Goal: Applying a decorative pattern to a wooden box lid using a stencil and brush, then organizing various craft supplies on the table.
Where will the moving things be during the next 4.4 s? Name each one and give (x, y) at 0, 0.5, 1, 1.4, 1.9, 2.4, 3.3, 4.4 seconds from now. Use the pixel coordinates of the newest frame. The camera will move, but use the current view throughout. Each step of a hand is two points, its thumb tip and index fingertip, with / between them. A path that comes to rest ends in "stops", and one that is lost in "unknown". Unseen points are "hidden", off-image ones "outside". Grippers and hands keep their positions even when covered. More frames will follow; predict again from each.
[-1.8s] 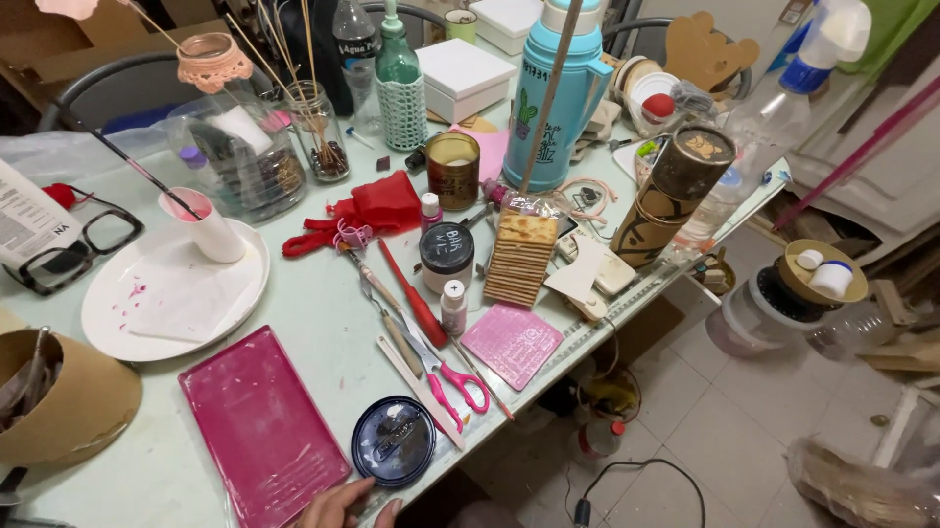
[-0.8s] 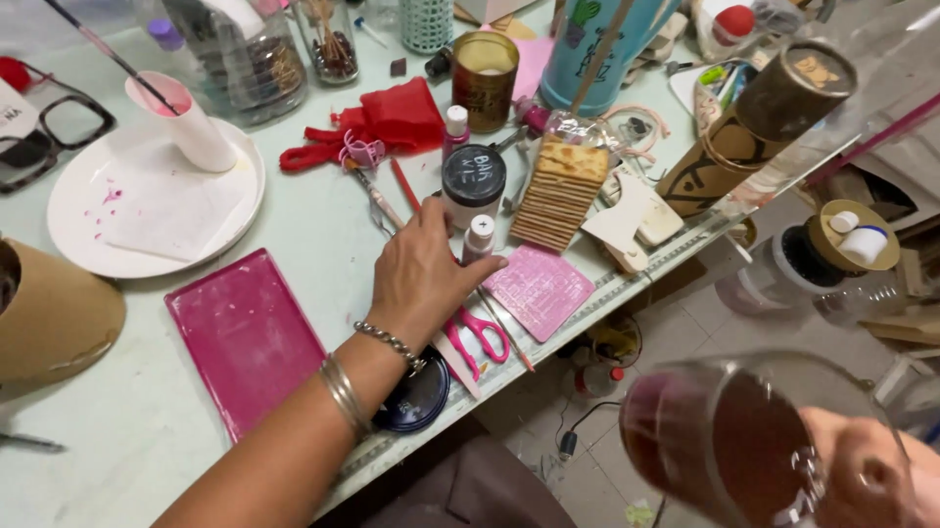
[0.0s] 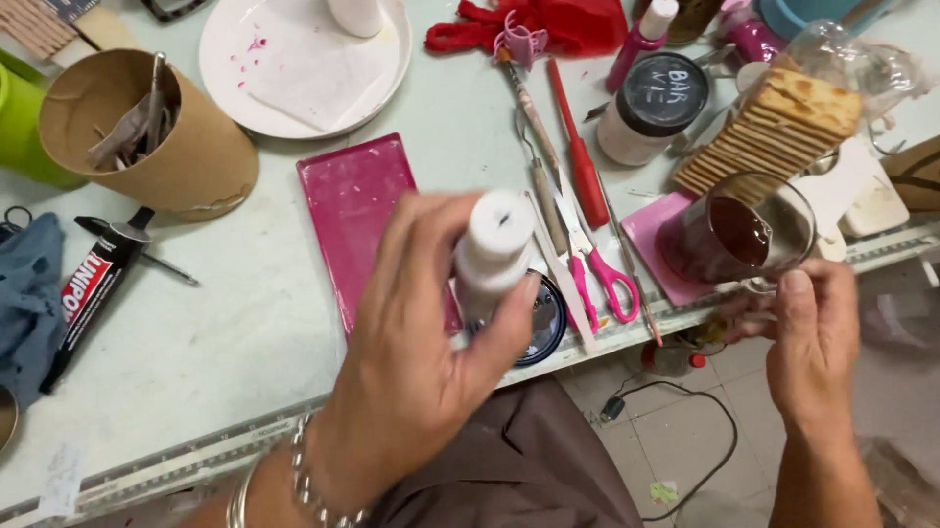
small white paint bottle: (486, 279) (529, 467) outside (457, 490) (454, 512) (380, 506) (154, 469) (230, 357)
white bottle cap: (501, 224) (562, 464) outside (553, 426) (534, 470) (475, 495) outside hidden
left hand: (540, 298)/(515, 217) (539, 457)/(531, 426) outside outside outside outside/(424, 499) outside/(181, 502) (264, 364)/(227, 330)
right hand: (803, 278)/(794, 288) (542, 459)/(578, 468) outside (568, 480)/(529, 418) outside/(486, 423) (530, 447)/(533, 446) outside (525, 376)/(534, 302)

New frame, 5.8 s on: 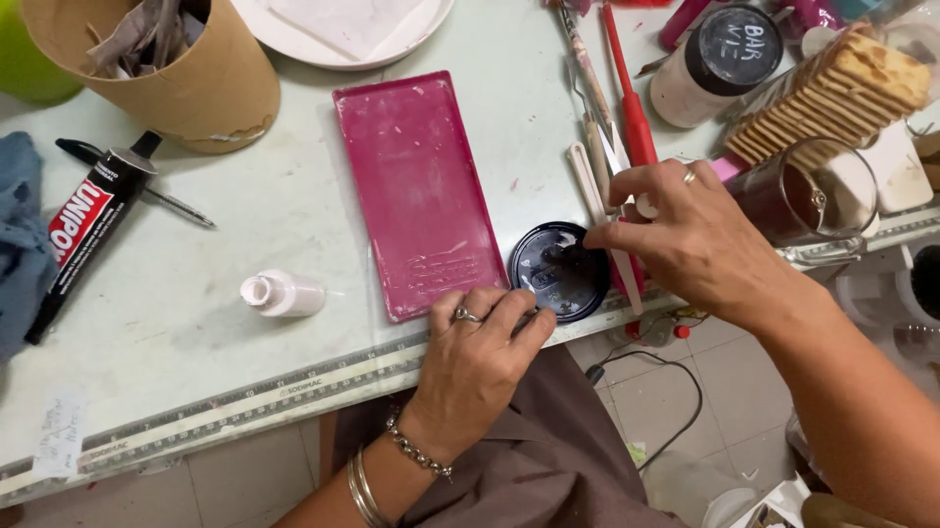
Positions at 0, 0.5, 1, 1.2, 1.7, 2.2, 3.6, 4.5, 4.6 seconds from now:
small white paint bottle: (288, 295) (288, 295) (283, 309) (285, 306) (277, 309) (282, 303) (282, 303) (280, 312) (273, 322)
white bottle cap: hidden hidden (360, 278) (366, 269) (525, 269) (665, 269) (486, 294) (323, 295) (281, 296)
left hand: (525, 317)/(546, 314) (341, 356)/(244, 377) (295, 320)/(249, 289) (297, 320)/(253, 286) (297, 317)/(255, 286) (361, 359)/(326, 372) (343, 356)/(265, 417) (266, 342)/(232, 296) (259, 362)/(227, 315)
right hand: (639, 221)/(592, 231) (500, 315)/(454, 289) (348, 295)/(274, 292) (351, 292)/(283, 293) (440, 286)/(401, 283) (622, 282)/(601, 249) (450, 320)/(412, 283) (320, 308)/(283, 254) (280, 317)/(252, 260)

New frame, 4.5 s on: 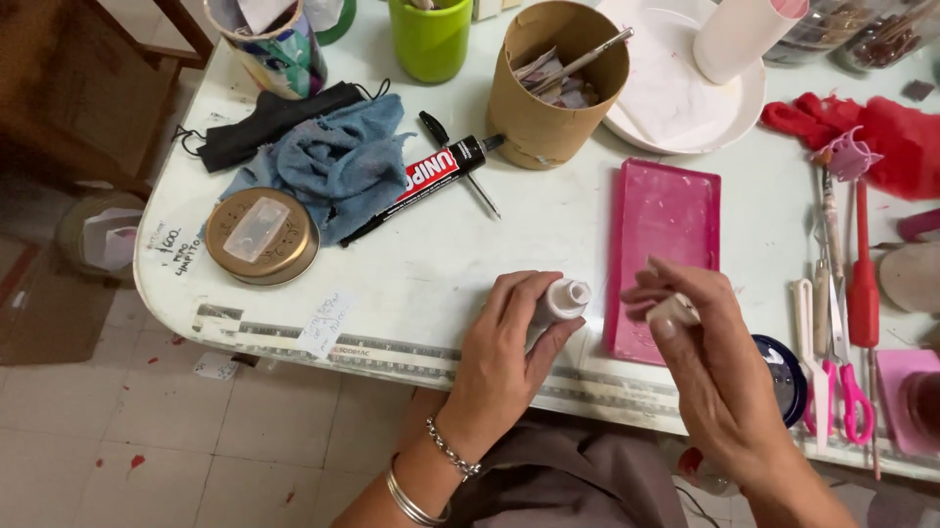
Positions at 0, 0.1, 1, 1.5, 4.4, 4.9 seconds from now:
small white paint bottle: (558, 304) (561, 310) (601, 447) (613, 517) hidden hidden
white bottle cap: (674, 312) (665, 300) (644, 434) outside hidden hidden
blue cloth rag: (332, 161) (332, 161) (332, 161) (332, 161) (286, 56) (251, 53)
left hand: (576, 325)/(559, 278) (580, 338)/(563, 291) (608, 460)/(611, 416) outside/(650, 490) (231, 69)/(239, 44) (139, 102)/(150, 42)
right hand: (666, 322)/(649, 268) (653, 315)/(654, 265) (656, 436)/(640, 339) outside/(690, 449) unknown

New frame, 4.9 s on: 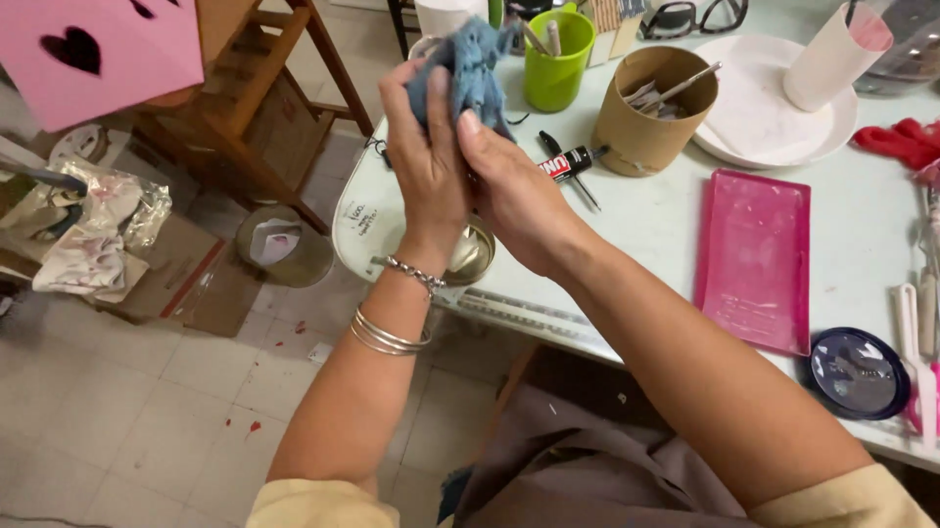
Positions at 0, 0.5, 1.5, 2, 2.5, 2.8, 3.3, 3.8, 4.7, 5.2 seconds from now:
blue cloth rag: (467, 76) (376, 181) (359, 209) (353, 219) (408, 293) (341, 191) (411, 208) stops
black Unipox glue tube: (562, 166) (562, 166) (562, 166) (562, 166) (562, 166) (562, 166) (503, 176) (501, 83) hidden hidden
left hand: (432, 91)/(426, 69) (303, 181)/(321, 210) unknown
right hand: (470, 133)/(424, 131) (354, 246)/(343, 226) (488, 324)/(488, 339) (512, 195)/(507, 145) (401, 297)/(415, 323) (496, 220)/(480, 152) (548, 170)/(530, 153) (560, 86)/(527, 16) unknown

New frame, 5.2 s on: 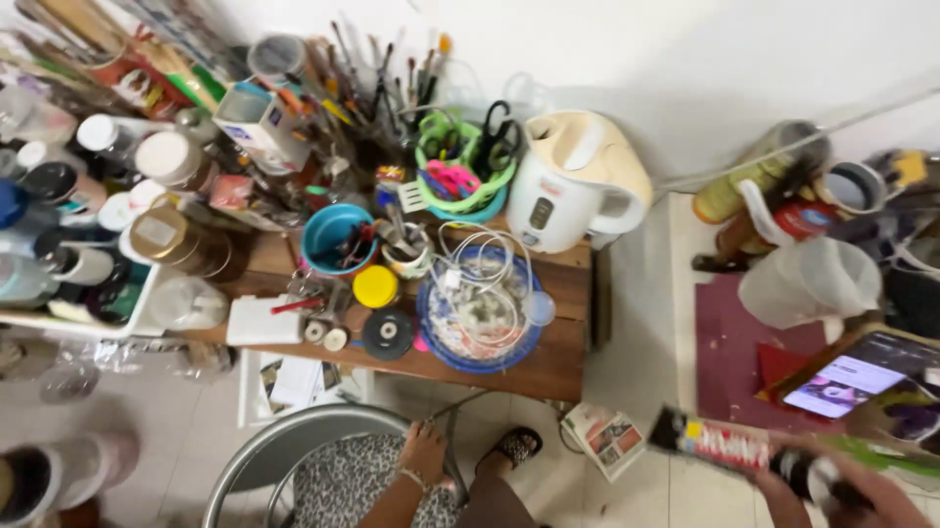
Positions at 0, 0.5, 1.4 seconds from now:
black Unipox glue tube: (734, 446) (653, 479) outside
left hand: (457, 478)/(442, 437) (500, 450)/(502, 442) outside
right hand: (755, 460)/(769, 433) (647, 488)/(690, 475) outside

